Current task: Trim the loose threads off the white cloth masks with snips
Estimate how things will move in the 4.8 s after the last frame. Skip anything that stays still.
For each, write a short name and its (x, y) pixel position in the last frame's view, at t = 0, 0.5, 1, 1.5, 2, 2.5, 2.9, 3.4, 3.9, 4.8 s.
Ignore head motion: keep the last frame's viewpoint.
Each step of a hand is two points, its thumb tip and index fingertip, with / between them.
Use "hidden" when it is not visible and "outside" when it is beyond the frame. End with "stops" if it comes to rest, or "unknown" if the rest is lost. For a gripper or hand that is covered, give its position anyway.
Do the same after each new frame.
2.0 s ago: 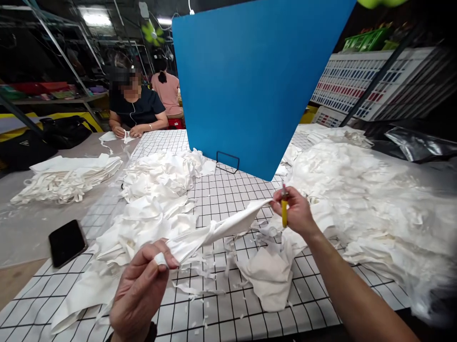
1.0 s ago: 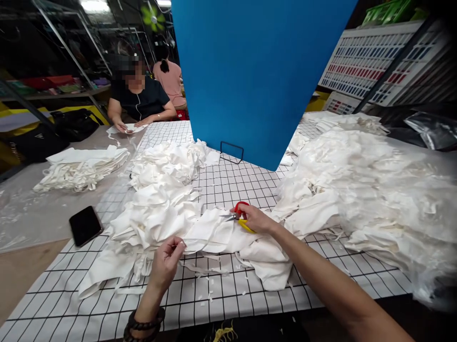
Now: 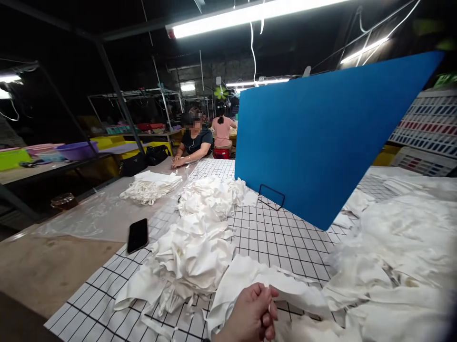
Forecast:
red and yellow scissors: (306, 302) (301, 310) (306, 319) outside outside outside outside (339, 314) (369, 314) (371, 341)
white cloth mask: (257, 282) (248, 287) (259, 286) (261, 285) (261, 285) (261, 286) (270, 291) (228, 247) (221, 247) (221, 247)
white cloth mask: (311, 332) (311, 332) (311, 332) (311, 332) (311, 332) (311, 332) (311, 332) (311, 332) outside (342, 324)
left hand: (272, 288)/(274, 296) (276, 303)/(283, 317) (279, 301)/(286, 312) (285, 314)/(291, 325) (288, 321)/(293, 335) (288, 324)/(292, 339) (284, 309)/(291, 325) (209, 223)/(205, 225) outside/(325, 335) (310, 319)/(308, 328)

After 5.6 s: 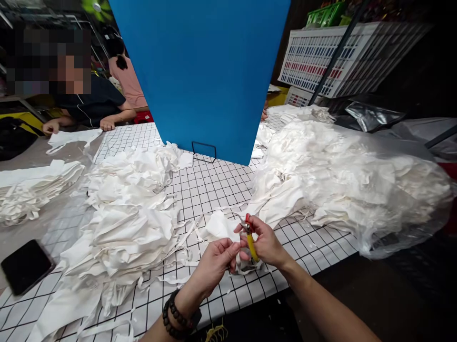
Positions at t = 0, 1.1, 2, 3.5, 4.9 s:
red and yellow scissors: (249, 236) (257, 249) (259, 255) (245, 282) (252, 256)
white cloth mask: (223, 230) (224, 228) (226, 230) (212, 240) (208, 237)
left hand: (241, 243)/(246, 252) (236, 243)/(240, 251) (237, 250)/(240, 258) (241, 246)/(246, 256) (228, 251)/(234, 260)
right hand: (239, 237)/(240, 227) (250, 262)/(258, 247) (252, 263)/(263, 255) (251, 277)/(248, 280) (246, 269)/(256, 255)

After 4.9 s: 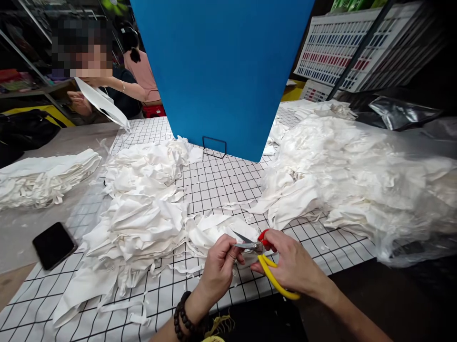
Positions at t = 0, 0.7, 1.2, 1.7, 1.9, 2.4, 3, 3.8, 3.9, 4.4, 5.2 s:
red and yellow scissors: (263, 253) (263, 257) (264, 255) (275, 219) (249, 209) (298, 210) (334, 238) (313, 220) (329, 220) (253, 223) (272, 240)
white cloth mask: (218, 231) (217, 232) (217, 231) (129, 210) (136, 217) stops
white cloth mask: hidden hidden hidden hidden hidden (283, 195) (287, 199) (277, 202) (278, 202) (256, 215) (248, 220)
left hand: (239, 246)/(244, 254) (240, 249)/(244, 261) (239, 248)/(244, 256) (93, 176)/(99, 183) (164, 207)/(152, 200) (276, 214)/(282, 221) (257, 204)/(261, 206) (249, 227)/(245, 237) (245, 221)/(243, 232) (234, 235)/(239, 243) (237, 233)/(243, 238)
right hand: (256, 265)/(267, 251) (255, 266)/(268, 259) (255, 261)/(270, 259) (270, 220)/(271, 215) (251, 213)/(251, 210) (277, 214)/(286, 214) (318, 221)/(323, 230) (315, 224)/(318, 221) (322, 224)/(327, 221) (241, 226)/(245, 218) (261, 250)/(271, 239)

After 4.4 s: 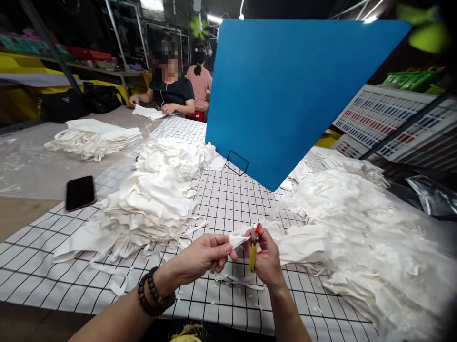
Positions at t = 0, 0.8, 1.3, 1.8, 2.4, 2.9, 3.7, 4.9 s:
red and yellow scissors: (254, 244) (267, 269) (257, 273) (257, 275) (279, 247) (267, 226) (261, 249) hidden
white cloth mask: (261, 237) (251, 238) (250, 237) (250, 238) (244, 240) (223, 230) (218, 238) hidden
left hand: (236, 245)/(237, 256) (238, 246)/(241, 254) (237, 255)/(241, 265) (239, 257)/(240, 269) (221, 247)/(221, 260) (195, 241)/(191, 252) (242, 252)/(253, 268) unknown
right hand: (242, 242)/(248, 236) (253, 273)/(266, 268) (250, 279)/(259, 274) (250, 279)/(263, 281) (265, 245)/(267, 241) (260, 232)/(260, 227) (262, 250)/(258, 245) unknown

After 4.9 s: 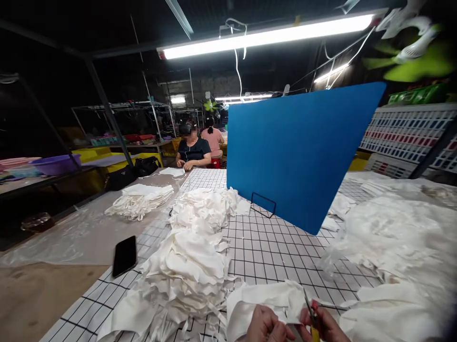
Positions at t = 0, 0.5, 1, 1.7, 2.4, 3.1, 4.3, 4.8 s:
red and yellow scissors: hidden hidden outside outside outside outside outside (339, 318)
white cloth mask: hidden (274, 308) (266, 306) (270, 306) (272, 307) (272, 309) (292, 312) (216, 260)

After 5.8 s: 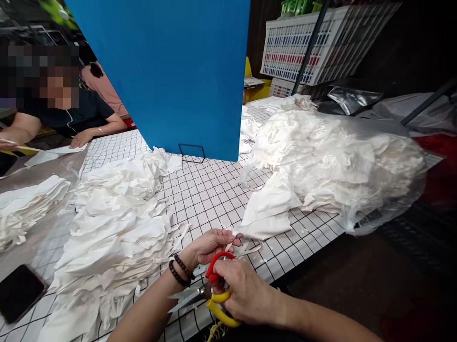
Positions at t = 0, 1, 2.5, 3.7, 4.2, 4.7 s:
red and yellow scissors: (211, 290) (247, 214) (259, 255) (280, 214) (262, 202) (255, 198)
white cloth mask: (266, 214) (257, 218) (248, 222) (223, 224) (214, 231) (210, 230)
left hand: (235, 239)/(237, 238) (235, 239)/(241, 247) (235, 243)/(240, 252) (180, 232)/(184, 239) (172, 234)/(172, 244) (177, 232)/(176, 242)
right hand: (223, 294)/(218, 289) (239, 227)/(242, 222) (256, 261)/(267, 259) (269, 221)/(273, 214) (248, 210)/(255, 208) (241, 207)/(250, 203)

